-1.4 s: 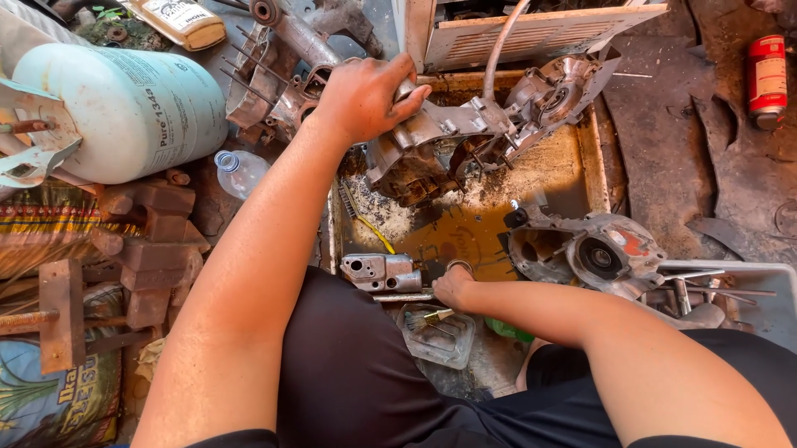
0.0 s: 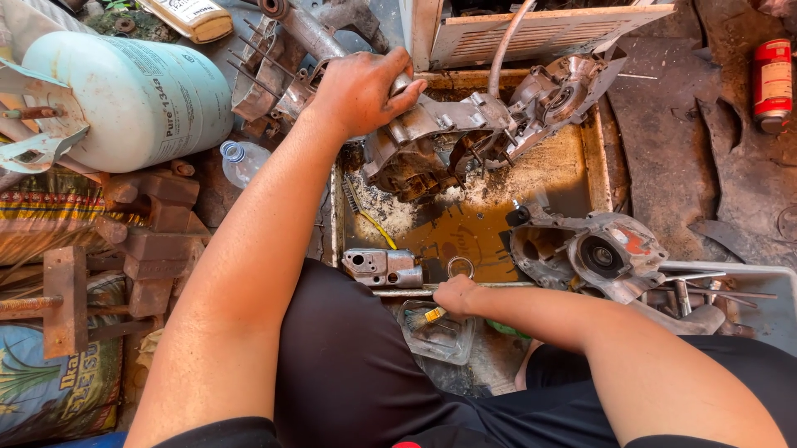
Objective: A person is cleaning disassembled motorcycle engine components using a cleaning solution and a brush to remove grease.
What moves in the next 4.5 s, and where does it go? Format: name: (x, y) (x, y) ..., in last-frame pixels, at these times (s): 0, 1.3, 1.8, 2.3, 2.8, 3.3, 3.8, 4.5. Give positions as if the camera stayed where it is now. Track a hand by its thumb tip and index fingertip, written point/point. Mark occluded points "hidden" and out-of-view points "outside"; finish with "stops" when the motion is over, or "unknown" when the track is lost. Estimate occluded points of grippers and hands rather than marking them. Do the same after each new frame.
grey metal crankcase half with bearing and studs: (426, 143) (424, 133) (408, 137) (421, 134) (418, 137) stops
yellow-handled paintbrush: (430, 316) (423, 155) (427, 155) (432, 156) (435, 153) (423, 150) (424, 176) (408, 179)
right hand: (459, 309)/(455, 308) (444, 173)/(435, 166) (440, 156)/(435, 155) (455, 174)/(457, 181) (453, 167)/(444, 165) (441, 167)/(432, 156) (470, 186)/(441, 179) (444, 199)/(416, 171)

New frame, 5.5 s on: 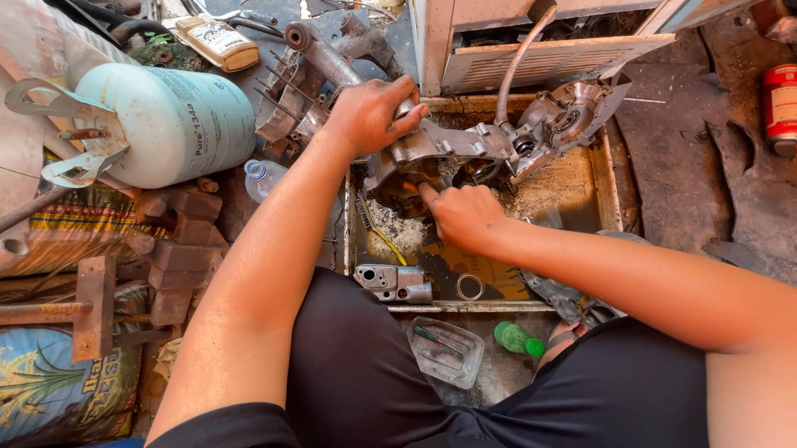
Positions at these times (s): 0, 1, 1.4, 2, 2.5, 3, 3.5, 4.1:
yellow-handled paintbrush: (411, 188) (442, 206) (427, 219) (438, 216) hidden hidden hidden (434, 179)
left hand: (424, 108)/(410, 100) (427, 108)/(413, 100) (433, 110)/(418, 100) (427, 112)/(413, 102) (442, 111)/(425, 102) (445, 109)/(428, 99) (443, 108)/(424, 99) (438, 108)/(421, 100)
right hand: (451, 211)/(424, 185) (476, 216)/(471, 222) (469, 225)/(450, 223) (471, 214)/(469, 227) (462, 188)/(469, 200) (459, 181)/(460, 185) (455, 182)/(460, 198) (450, 191)/(446, 195)

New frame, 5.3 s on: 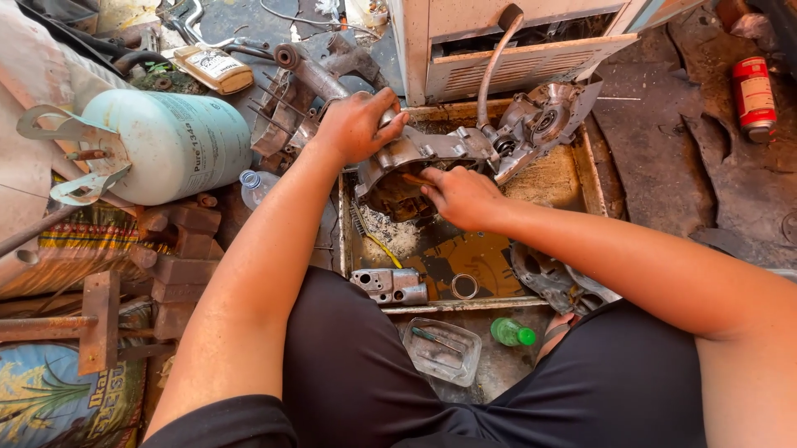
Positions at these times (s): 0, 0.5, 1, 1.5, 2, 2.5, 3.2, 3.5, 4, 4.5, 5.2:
grey metal crankcase half with bearing and studs: (411, 159) (409, 151) (403, 150) (400, 154) (401, 148) (399, 148) (396, 151) (396, 152) (395, 152) (393, 155) (403, 152)
yellow-handled paintbrush: (412, 179) (405, 192) (398, 186) (387, 201) (389, 196) (396, 173) (389, 177) (386, 178) (381, 181) (388, 179) (406, 179)
left hand: (403, 119)/(392, 110) (400, 113)/(387, 107) (390, 107)/(376, 105) (387, 116)/(376, 110) (389, 108)/(379, 104) (383, 112)/(372, 108) (380, 113)/(371, 109) (382, 114)/(371, 110) (379, 113)/(371, 109) (378, 114)/(370, 108) (395, 112)/(384, 107)
right hand: (427, 188)/(424, 183) (424, 187)/(420, 188) (404, 196)/(396, 190) (393, 208)/(393, 203) (394, 202)/(393, 197) (392, 177)/(395, 177) (396, 181)/(393, 171) (398, 188)/(399, 183) (403, 199)/(408, 198) (408, 196)/(415, 201) (413, 191)/(424, 197)

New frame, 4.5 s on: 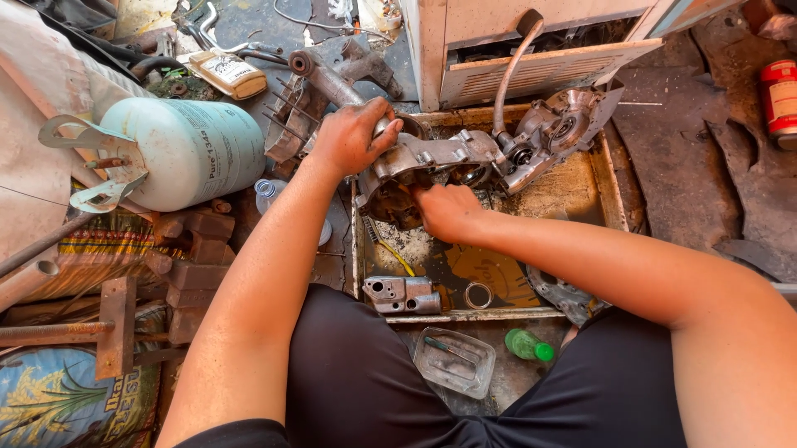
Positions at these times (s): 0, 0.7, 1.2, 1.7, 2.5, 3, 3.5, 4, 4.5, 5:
grey metal crankcase half with bearing and studs: (411, 167) (421, 164) (424, 168) (433, 191) (414, 209) (437, 257) (461, 277) (450, 261) (437, 257) (415, 205)
yellow-handled paintbrush: (405, 189) (424, 191) (439, 192) (556, 184) (467, 167) (433, 209) (455, 278) (436, 265) (423, 181) (513, 97)
left hand: (396, 126)/(387, 119) (414, 124)/(402, 118) (417, 122)/(405, 115) (418, 143)/(408, 135) (404, 181)/(390, 161) (436, 302)/(410, 235) (522, 334)/(458, 313) (480, 315)/(439, 286) (419, 284)/(408, 258) (370, 194)/(366, 199)
right hand: (425, 207)/(431, 212) (430, 202)/(440, 208) (456, 203)/(459, 201) (602, 183)/(602, 177) (484, 218)/(490, 185) (483, 241)/(473, 212) (479, 234)/(462, 244) (483, 231)/(454, 234) (490, 223)/(471, 197) (482, 108)/(491, 112)

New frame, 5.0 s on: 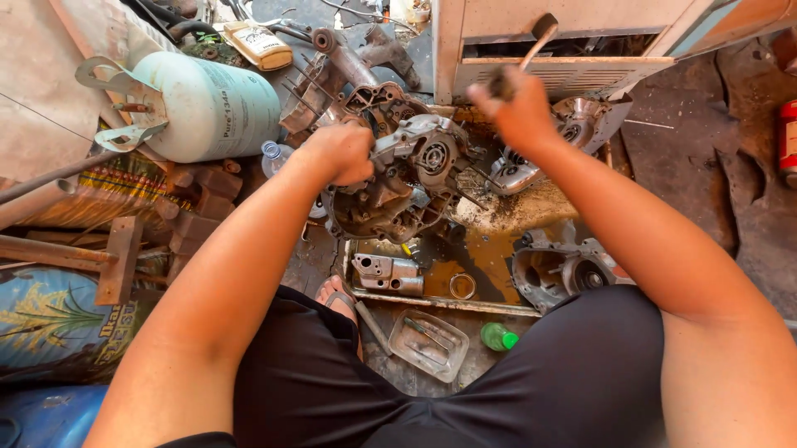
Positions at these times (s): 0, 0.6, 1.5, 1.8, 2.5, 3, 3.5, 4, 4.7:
grey metal crankcase half with bearing and studs: (398, 177) (370, 171) (405, 201) (394, 204) (391, 221) (386, 211) (382, 225) (387, 212) (398, 240)
yellow-handled paintbrush: (501, 85) (459, 123) (481, 146) (461, 145) (436, 156) (447, 157) (442, 198) (465, 147) (457, 180)
left hand: (357, 159)/(354, 165) (326, 149)/(326, 156) (363, 193)/(367, 194) (351, 202)/(356, 203) (362, 238)/(369, 236) (355, 226)/(360, 225) (360, 263)/(361, 260) (362, 241)/(362, 236) (370, 242)/(369, 230)
right hand: (471, 92)/(480, 98) (440, 148)/(458, 155) (477, 173)/(508, 176) (458, 166)/(485, 170) (438, 174)/(462, 174) (445, 172)/(465, 171) (440, 209)/(462, 202) (448, 162)/(464, 160) (462, 189)/(476, 185)

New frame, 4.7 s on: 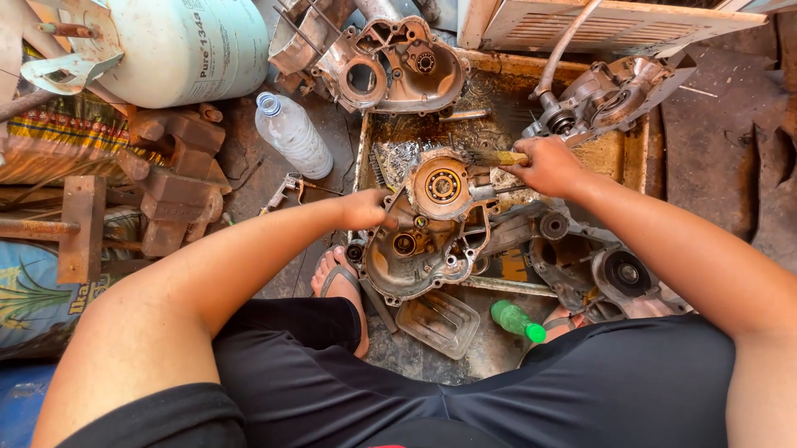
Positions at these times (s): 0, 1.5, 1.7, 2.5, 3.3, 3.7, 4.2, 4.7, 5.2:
grey metal crankcase half with bearing and studs: (427, 224) (434, 224) (426, 217) (426, 202) (419, 196) (418, 198) (416, 209) stops
yellow-handled paintbrush: (501, 158) (667, 182) (646, 150) (436, 107) (421, 108) (418, 105) (408, 99) (401, 105) (411, 115)
left hand: (397, 228)/(392, 209) (462, 151)/(431, 152) (435, 174)/(422, 153) (434, 158)/(426, 145) (428, 148)/(419, 143) (429, 141)/(419, 142) (425, 125)/(414, 140) (409, 134)/(400, 141) (427, 156)/(419, 151)
right hand: (507, 169)/(523, 165) (685, 201)/(696, 195) (636, 161)/(646, 166) (441, 104)/(434, 102) (483, 123)/(491, 121) (462, 110)/(462, 121) (440, 127)/(448, 145) (444, 127)/(450, 138) (450, 124)/(460, 126)

